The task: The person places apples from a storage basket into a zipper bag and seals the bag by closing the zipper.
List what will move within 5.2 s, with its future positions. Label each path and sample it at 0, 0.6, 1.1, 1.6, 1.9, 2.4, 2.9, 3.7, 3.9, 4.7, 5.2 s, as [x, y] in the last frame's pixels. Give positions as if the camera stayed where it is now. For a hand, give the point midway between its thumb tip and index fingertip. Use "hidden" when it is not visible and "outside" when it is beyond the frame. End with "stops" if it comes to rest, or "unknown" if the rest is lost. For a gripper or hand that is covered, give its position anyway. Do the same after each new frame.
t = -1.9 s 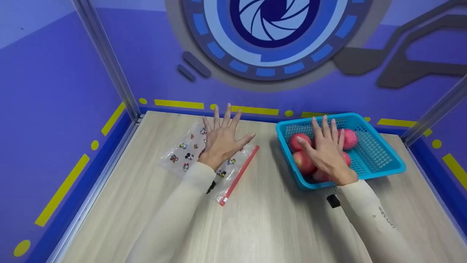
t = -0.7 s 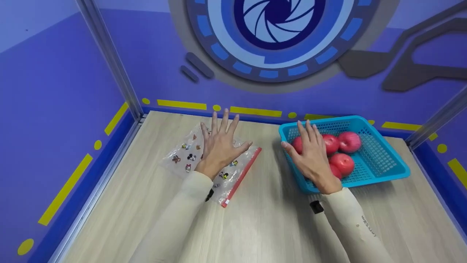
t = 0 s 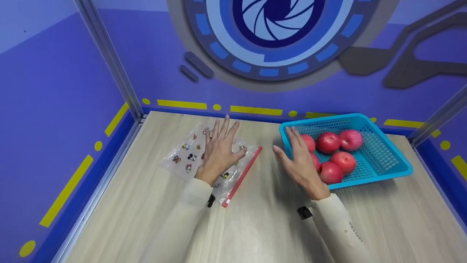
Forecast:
clear cartoon-print zipper bag with red seal: [211, 159] [211, 159] [211, 159] [211, 159] [211, 159] [211, 159] [211, 159] [215, 159] [216, 159] [225, 158] [226, 157]
left hand: [245, 138] [244, 147] [245, 153] [245, 158] [246, 161] [246, 170] [244, 178] [243, 172] [244, 168] [255, 163] [249, 158]
right hand: [282, 141] [273, 149] [270, 155] [268, 159] [267, 160] [264, 163] [262, 165] [261, 167] [262, 166] [260, 161] [263, 159]

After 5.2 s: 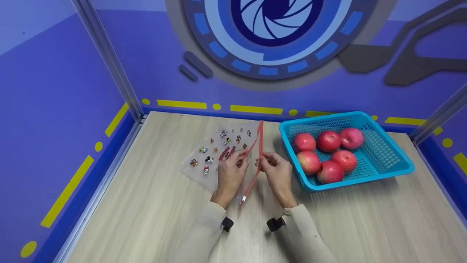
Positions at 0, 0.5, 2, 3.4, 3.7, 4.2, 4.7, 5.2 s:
clear cartoon-print zipper bag with red seal: [226, 156] [230, 155] [238, 149] [242, 154] [238, 156] [235, 156] stops
left hand: [249, 157] [245, 151] [225, 142] [230, 153] [238, 152] stops
right hand: [263, 159] [269, 155] [277, 152] [279, 154] [275, 154] [273, 156] [286, 154] [303, 153]

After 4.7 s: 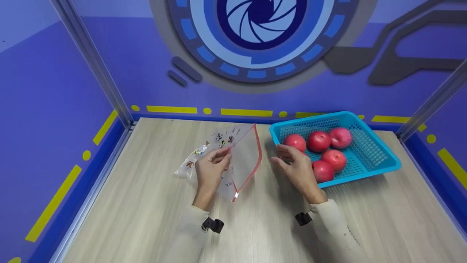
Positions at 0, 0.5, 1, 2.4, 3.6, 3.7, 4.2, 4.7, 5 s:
red-yellow apple: [300, 163] [300, 163] [300, 163] [299, 162] [299, 157] [299, 156] [298, 151] [287, 150] [277, 152]
right hand: [277, 156] [294, 154] [302, 155] [299, 163] [301, 158] [301, 157] [304, 152] [293, 151] [282, 153]

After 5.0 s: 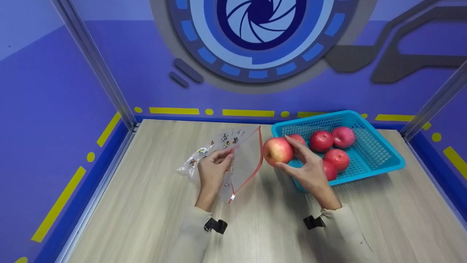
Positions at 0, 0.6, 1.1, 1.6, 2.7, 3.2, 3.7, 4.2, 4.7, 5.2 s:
red-yellow apple: [278, 152] [261, 156] [259, 158] [256, 161] hidden [221, 156] [222, 156] hidden hidden hidden
left hand: [235, 155] [236, 154] [236, 151] [236, 150] [226, 147] [219, 146] [226, 149] [232, 151] stops
right hand: [284, 153] [266, 157] [263, 159] [259, 160] [262, 162] [270, 154] [270, 157] [284, 153] [297, 151] [314, 150]

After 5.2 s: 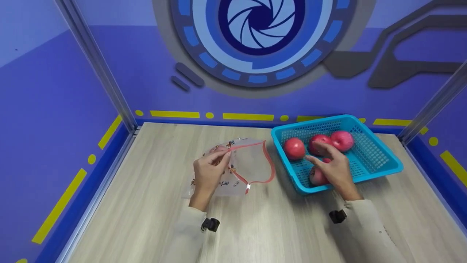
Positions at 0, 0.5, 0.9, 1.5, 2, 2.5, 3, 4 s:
right hand: [313, 153] [328, 152] [333, 152] [336, 152] [334, 156] [334, 159] [334, 157] [333, 153]

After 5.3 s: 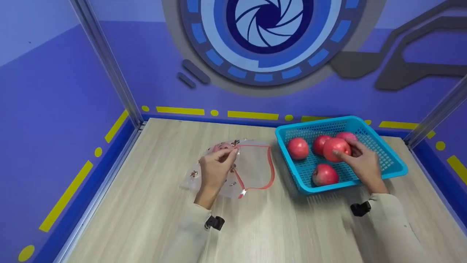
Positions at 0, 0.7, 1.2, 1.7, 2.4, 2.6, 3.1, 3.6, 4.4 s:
clear cartoon-print zipper bag with red seal: [231, 169] [232, 168] [232, 167] [231, 167] [231, 165] [232, 164] [232, 164] [229, 162] [231, 155]
red apple: [336, 150] [316, 147] [302, 150] [284, 156] [271, 161] [268, 162] [259, 169] [228, 170] [227, 167]
left hand: [239, 153] [241, 152] [243, 151] [243, 150] [243, 148] [243, 148] [244, 148] [236, 142] [216, 133]
right hand: [343, 147] [324, 146] [311, 149] [293, 156] [276, 163] [273, 163] [266, 165] [270, 169] [269, 146]

